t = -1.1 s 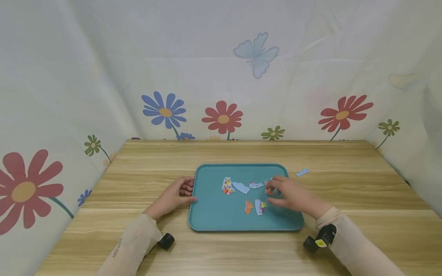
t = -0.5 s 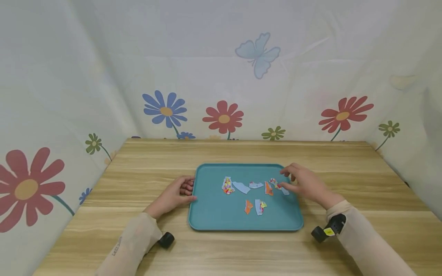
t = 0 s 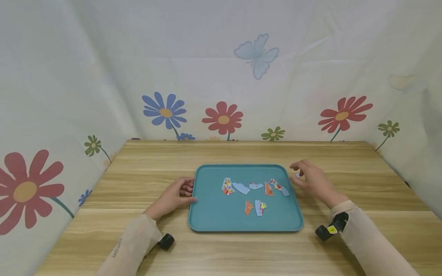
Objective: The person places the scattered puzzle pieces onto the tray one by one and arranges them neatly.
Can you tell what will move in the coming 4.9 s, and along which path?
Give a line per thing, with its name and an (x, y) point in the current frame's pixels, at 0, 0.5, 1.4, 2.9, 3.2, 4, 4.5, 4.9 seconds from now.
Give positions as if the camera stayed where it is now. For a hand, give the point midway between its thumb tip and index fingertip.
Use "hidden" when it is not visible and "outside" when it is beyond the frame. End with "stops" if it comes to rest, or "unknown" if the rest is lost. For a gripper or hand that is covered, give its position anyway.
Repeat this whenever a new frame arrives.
light blue narrow puzzle piece: (300, 174) (300, 174) (303, 173) (303, 173) (304, 174) (300, 169) (294, 169) (289, 175)
right hand: (285, 172) (291, 170) (295, 171) (296, 174) (297, 173) (293, 169) (288, 169) (283, 175)

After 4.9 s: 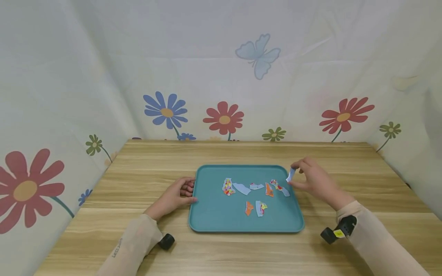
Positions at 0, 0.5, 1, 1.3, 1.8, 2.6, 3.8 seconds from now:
light blue narrow puzzle piece: (291, 175) (287, 185) (281, 196) (277, 202) (274, 207) (272, 210) (271, 210)
right hand: (285, 175) (280, 185) (275, 195) (271, 200) (267, 205) (266, 207) (266, 202)

